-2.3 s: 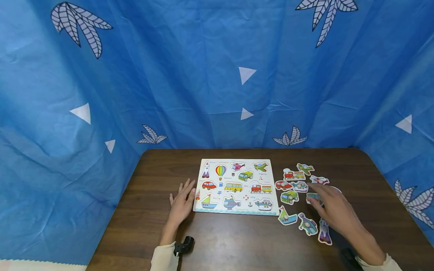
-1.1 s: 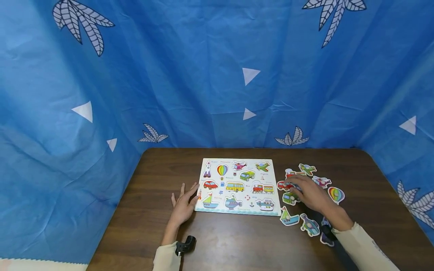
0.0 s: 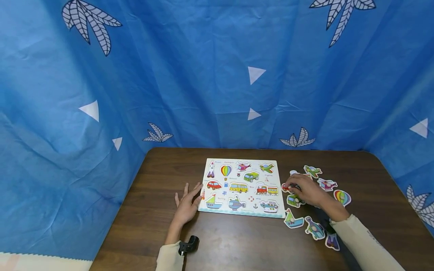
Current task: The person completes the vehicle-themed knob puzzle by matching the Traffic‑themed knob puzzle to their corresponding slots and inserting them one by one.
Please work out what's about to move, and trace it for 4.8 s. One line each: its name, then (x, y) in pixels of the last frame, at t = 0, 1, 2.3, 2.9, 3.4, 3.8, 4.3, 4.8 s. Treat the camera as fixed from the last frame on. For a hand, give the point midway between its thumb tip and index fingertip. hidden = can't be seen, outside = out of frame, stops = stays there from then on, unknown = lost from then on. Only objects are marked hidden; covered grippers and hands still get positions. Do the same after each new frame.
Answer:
red car puzzle piece: (290, 187) (271, 182) (234, 182) (217, 183) (214, 185) stops
right hand: (289, 190) (269, 184) (230, 185) (213, 185) (209, 188) stops

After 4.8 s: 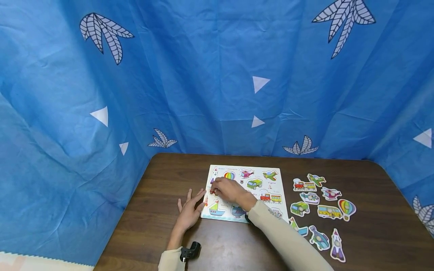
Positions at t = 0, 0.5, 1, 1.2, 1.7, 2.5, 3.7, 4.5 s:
red train puzzle piece: (304, 185) (304, 185) (304, 185) (304, 185) (304, 185) (303, 185) (296, 186) (278, 194)
right hand: (213, 193) (225, 191) (246, 186) (255, 184) (279, 181) (301, 187) (296, 191) (278, 198)

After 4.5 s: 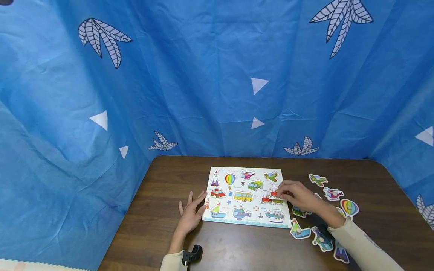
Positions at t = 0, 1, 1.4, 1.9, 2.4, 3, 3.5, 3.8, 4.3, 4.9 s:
red train puzzle piece: (280, 195) (272, 199) stops
right hand: (279, 199) (269, 204) (269, 204) (269, 204) (278, 195) (299, 191) (316, 192) (326, 193) (332, 196) (334, 198)

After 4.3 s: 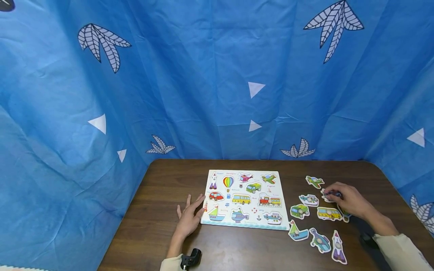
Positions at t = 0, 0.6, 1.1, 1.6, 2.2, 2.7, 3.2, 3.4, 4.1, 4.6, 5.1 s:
pink helicopter puzzle piece: (330, 195) (330, 195) (325, 193) (305, 186) (288, 181) (276, 182) (267, 180) (262, 178) (245, 178) stops
right hand: (329, 197) (331, 198) (325, 195) (306, 189) (287, 184) (274, 184) (263, 182) (259, 181) (243, 179) stops

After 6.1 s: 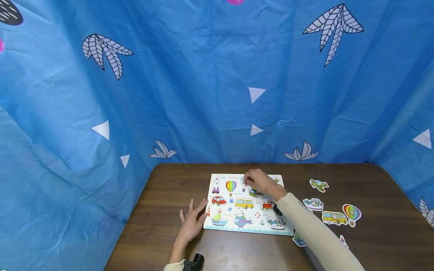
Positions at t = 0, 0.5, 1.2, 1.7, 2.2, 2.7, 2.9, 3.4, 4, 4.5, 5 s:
green airplane puzzle piece: (319, 185) (319, 185) (319, 185) (319, 185) (319, 185) (320, 184) (320, 184) (318, 185) (313, 183) (300, 182) (290, 181)
right hand: (245, 183) (245, 183) (273, 179) (298, 179) (314, 185) (320, 187) (320, 187) (318, 186) (314, 184) (300, 183) (288, 181)

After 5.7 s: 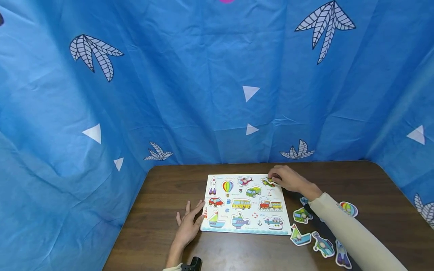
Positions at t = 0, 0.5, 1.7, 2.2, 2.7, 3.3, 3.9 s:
right hand: (271, 181) (267, 182) (265, 182) (267, 182) (281, 181) (300, 190) (309, 200)

